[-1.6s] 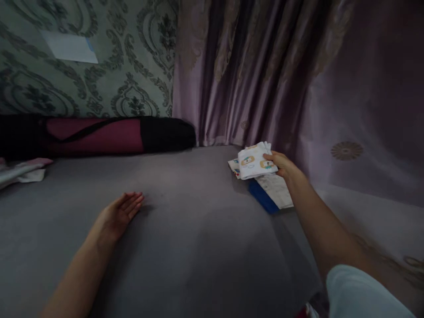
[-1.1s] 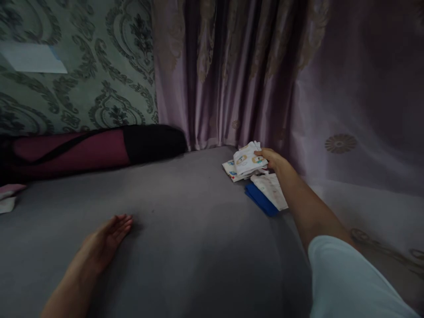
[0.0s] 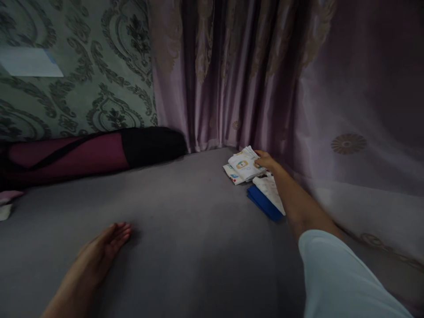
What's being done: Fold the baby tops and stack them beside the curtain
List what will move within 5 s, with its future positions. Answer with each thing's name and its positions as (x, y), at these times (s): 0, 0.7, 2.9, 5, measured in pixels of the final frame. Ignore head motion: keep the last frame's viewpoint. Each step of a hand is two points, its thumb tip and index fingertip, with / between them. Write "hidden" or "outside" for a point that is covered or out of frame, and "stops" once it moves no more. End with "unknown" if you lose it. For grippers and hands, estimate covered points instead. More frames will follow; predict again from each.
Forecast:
left hand: (119, 231)/(123, 225) (119, 231)/(121, 225) (105, 221)/(107, 226) outside
right hand: (256, 164)/(251, 154) (246, 159)/(246, 154) (146, 230)/(146, 220) (142, 237)/(137, 231)

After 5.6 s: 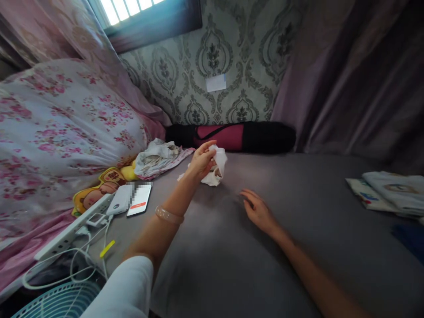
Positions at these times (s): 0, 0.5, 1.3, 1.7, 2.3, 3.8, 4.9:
plain white long-sleeved baby top: (213, 168) (223, 178) (237, 188) (237, 191) (234, 189) (241, 198) (250, 165)
left hand: (218, 152)/(215, 142) (243, 174)/(242, 157) (237, 179)/(234, 183) (238, 181)/(233, 186) (210, 165)/(209, 161) (220, 179)/(217, 183) (211, 116)/(210, 120)
right hand: (245, 201)/(237, 194) (238, 208)/(233, 191) (256, 188)/(258, 195) (252, 192)/(255, 196) (270, 186)/(274, 175) unknown

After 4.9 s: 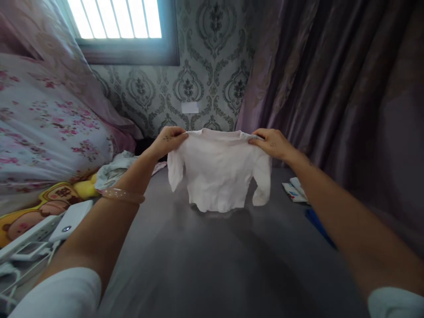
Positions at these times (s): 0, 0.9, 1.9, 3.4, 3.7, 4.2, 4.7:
left hand: (188, 134)/(187, 137) (193, 130)/(191, 134) (191, 137)/(189, 141) (198, 135)/(196, 137) (201, 141)/(197, 143) (200, 144)/(197, 144) (196, 138)/(195, 140)
right hand: (248, 139)/(250, 141) (244, 136)/(246, 140) (244, 138)/(246, 141) (248, 135)/(248, 137) (247, 144)/(247, 149) (250, 146)/(249, 148) (250, 139)/(250, 140)

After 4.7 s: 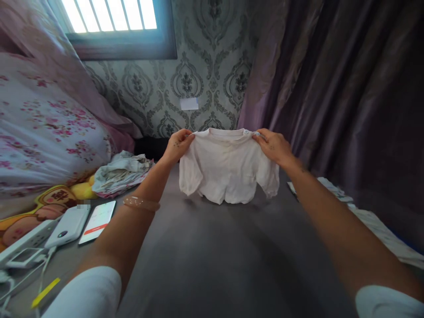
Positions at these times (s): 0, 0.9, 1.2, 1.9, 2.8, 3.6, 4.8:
plain white long-sleeved baby top: (225, 166) (230, 198) (227, 226) (220, 219) (217, 213) (214, 214) (211, 202)
left hand: (194, 136)/(193, 139) (164, 141)/(169, 134) (175, 149)/(179, 145) (196, 178)/(196, 179) (197, 180)/(197, 180) (168, 199)/(166, 203) (157, 187)/(152, 188)
right hand: (253, 136)/(254, 137) (285, 144)/(282, 139) (270, 150)/(270, 153) (241, 179)/(245, 180) (234, 182)/(239, 184) (212, 187)/(208, 185) (192, 186)/(196, 182)

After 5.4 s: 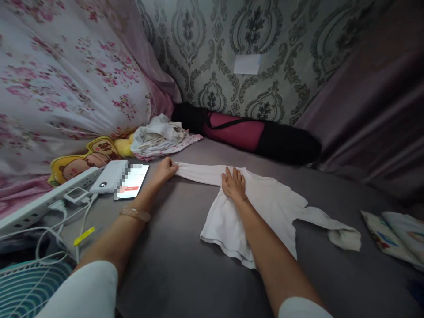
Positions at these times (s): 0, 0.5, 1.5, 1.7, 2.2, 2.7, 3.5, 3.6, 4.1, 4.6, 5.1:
plain white long-sleeved baby top: (253, 209) (254, 210) (253, 214) (253, 214) (253, 214) (253, 214) (250, 215) (252, 216) (256, 215) (256, 217) (267, 221)
left hand: (176, 166)/(172, 166) (181, 165)/(184, 165) (203, 175)/(203, 168) (194, 173)/(192, 167) unknown
right hand: (223, 175)/(227, 168) (223, 175)/(228, 169) (226, 176)/(229, 169) (225, 176)/(227, 168) (229, 172)/(231, 166) (346, 208)/(335, 203) (348, 237)/(341, 231) (366, 239)/(352, 227) (377, 272)/(359, 260) (355, 249)/(348, 245) (377, 237)/(369, 232)

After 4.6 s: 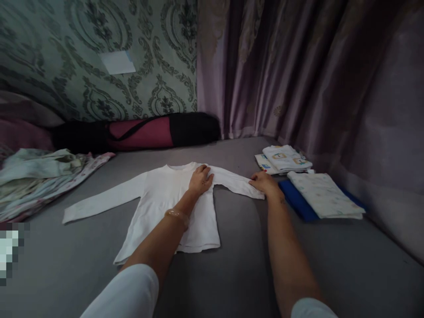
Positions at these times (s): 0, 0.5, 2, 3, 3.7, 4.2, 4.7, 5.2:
left hand: (212, 175)/(212, 170) (213, 175)/(212, 169) (206, 172)/(206, 167) (207, 173)/(207, 167) (192, 168)/(196, 166) (171, 179)/(168, 172) (166, 185)/(167, 175) (141, 180)/(145, 177)
right hand: (251, 182)/(249, 182) (251, 169)/(251, 167) (228, 170)/(224, 168) (230, 176)/(239, 170) (224, 171)/(227, 164) (174, 186)/(177, 176) (191, 182)/(193, 172) (203, 176)/(201, 170)

